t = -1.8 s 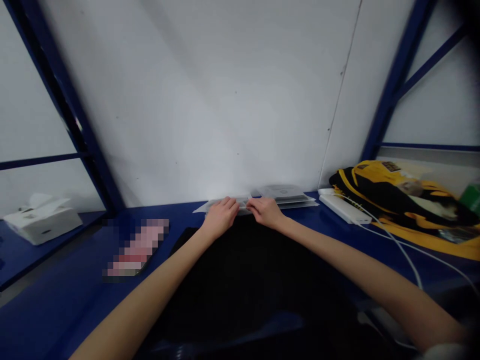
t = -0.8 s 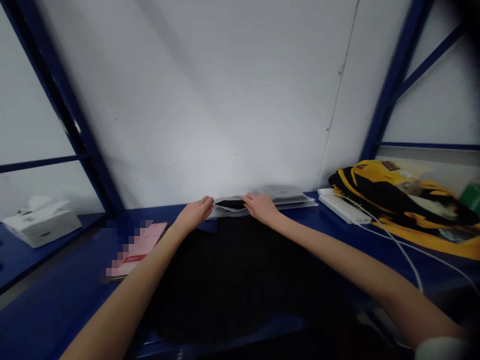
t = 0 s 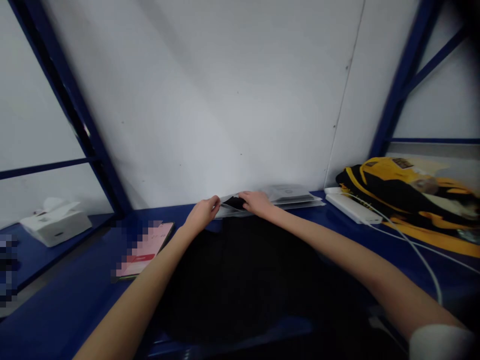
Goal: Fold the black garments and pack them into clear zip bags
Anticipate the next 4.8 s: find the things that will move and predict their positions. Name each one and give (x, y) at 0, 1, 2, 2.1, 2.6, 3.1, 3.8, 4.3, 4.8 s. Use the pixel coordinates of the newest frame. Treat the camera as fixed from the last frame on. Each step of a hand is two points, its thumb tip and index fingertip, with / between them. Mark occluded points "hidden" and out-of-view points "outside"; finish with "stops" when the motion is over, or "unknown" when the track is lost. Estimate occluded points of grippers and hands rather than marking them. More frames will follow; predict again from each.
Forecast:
black garment: (235, 203) (294, 241) (282, 242) (282, 243) (264, 242) (265, 246) (250, 249) (254, 254) (262, 262)
left hand: (220, 205)/(220, 205) (217, 215)/(217, 216) (216, 206)/(215, 207) (226, 209)/(229, 209) (232, 234)/(245, 239) (184, 231)/(186, 234) (222, 220)/(221, 225) (221, 242)/(216, 239) (190, 290)/(201, 286)
right hand: (245, 204)/(239, 199) (315, 244)/(295, 229) (272, 226)/(268, 226) (278, 232)/(275, 232) (288, 237)/(278, 232) (285, 238)/(279, 233) (274, 212)/(276, 212) (283, 225)/(287, 227) (330, 263)/(335, 261)

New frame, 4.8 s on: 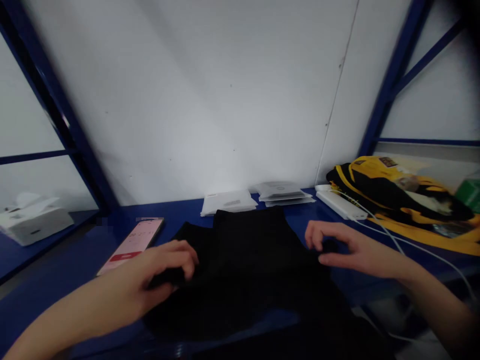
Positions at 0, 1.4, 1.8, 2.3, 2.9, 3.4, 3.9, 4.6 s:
clear zip bag: (278, 188) (278, 188) (278, 188) (276, 188) (256, 182) (235, 197) (232, 198) (231, 199)
left hand: (174, 288)/(186, 284) (224, 256)/(223, 229) (228, 238)/(223, 220) (228, 244)/(223, 220) (219, 221)/(211, 214) (218, 221)/(212, 221) (211, 214)/(206, 215) (249, 200)/(247, 200)
right hand: (316, 257)/(321, 255) (286, 241)/(277, 238) (282, 238)/(274, 230) (289, 198)/(286, 187) (260, 184)/(259, 180) (240, 207)/(243, 196) (253, 200)/(252, 199) (252, 199)/(251, 200)

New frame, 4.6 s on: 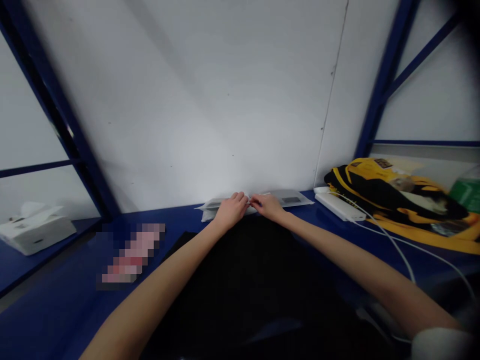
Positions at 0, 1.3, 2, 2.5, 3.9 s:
clear zip bag: (231, 204) (232, 204) (231, 205) (212, 210) (231, 205)
black garment: hidden (231, 206) (227, 206) (239, 196) (282, 250)
left hand: (249, 204)/(247, 205) (206, 211)/(205, 210) (207, 212)/(209, 213) (203, 212)/(203, 213) (205, 215)/(197, 221)
right hand: (252, 203)/(251, 204) (252, 204)/(252, 200) (235, 207)/(232, 203) (254, 195)/(249, 192) (319, 243)/(297, 245)

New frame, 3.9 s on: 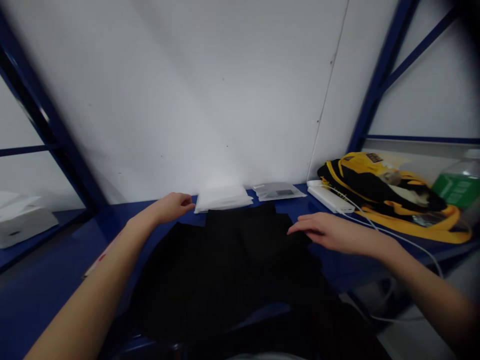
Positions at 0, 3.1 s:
black garment: (273, 241) (245, 245)
left hand: (196, 207)/(188, 213) (210, 210)/(207, 216)
right hand: (310, 233)/(288, 236) (282, 200)/(280, 207)

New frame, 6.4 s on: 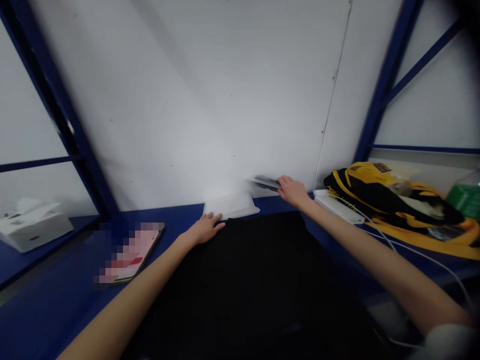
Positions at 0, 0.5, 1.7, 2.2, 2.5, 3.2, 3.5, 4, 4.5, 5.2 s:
clear zip bag: (267, 184) (230, 203) (229, 208) (231, 208) (233, 202) (230, 206) (231, 207) (231, 207) (232, 209) (227, 205)
left hand: (225, 224)/(223, 216) (224, 224)/(221, 216) (230, 216)/(230, 213) (226, 213)/(226, 214) (208, 209)/(207, 210) (210, 211)/(208, 211) (211, 214)/(212, 213) (212, 220)/(219, 218) (212, 221)/(222, 217) (214, 220)/(223, 205)
right hand: (279, 190)/(277, 184) (241, 211)/(238, 204) (241, 213)/(241, 214) (242, 209)/(241, 210) (257, 196)/(256, 198) (248, 211)/(247, 213) (247, 214)/(246, 215) (247, 215)/(246, 215) (246, 215)/(245, 215) (239, 209)/(231, 199)

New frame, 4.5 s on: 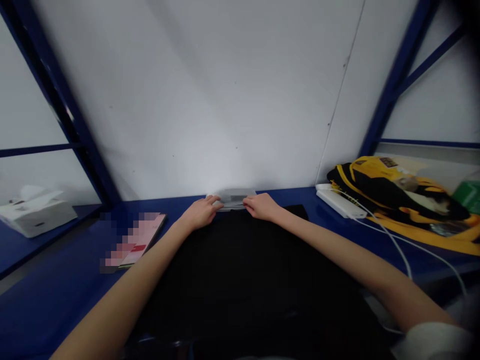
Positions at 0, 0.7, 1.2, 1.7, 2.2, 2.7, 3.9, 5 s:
clear zip bag: (233, 200) (229, 197) (222, 196) (223, 199) (235, 198) stops
black garment: hidden (232, 197) (224, 201) (249, 193) (300, 236) (301, 242) hidden (267, 242)
left hand: (213, 212)/(223, 208) (215, 211)/(224, 196) (217, 209)/(218, 198) (217, 210)/(214, 212) (214, 206)/(213, 210) (224, 214)/(229, 205) (219, 216)/(222, 214) (224, 204)/(228, 200)
right hand: (247, 207)/(246, 207) (240, 201)/(232, 191) (232, 202)/(228, 199) (257, 190)/(256, 192) (309, 234)/(303, 226) (332, 241)/(316, 239) unknown

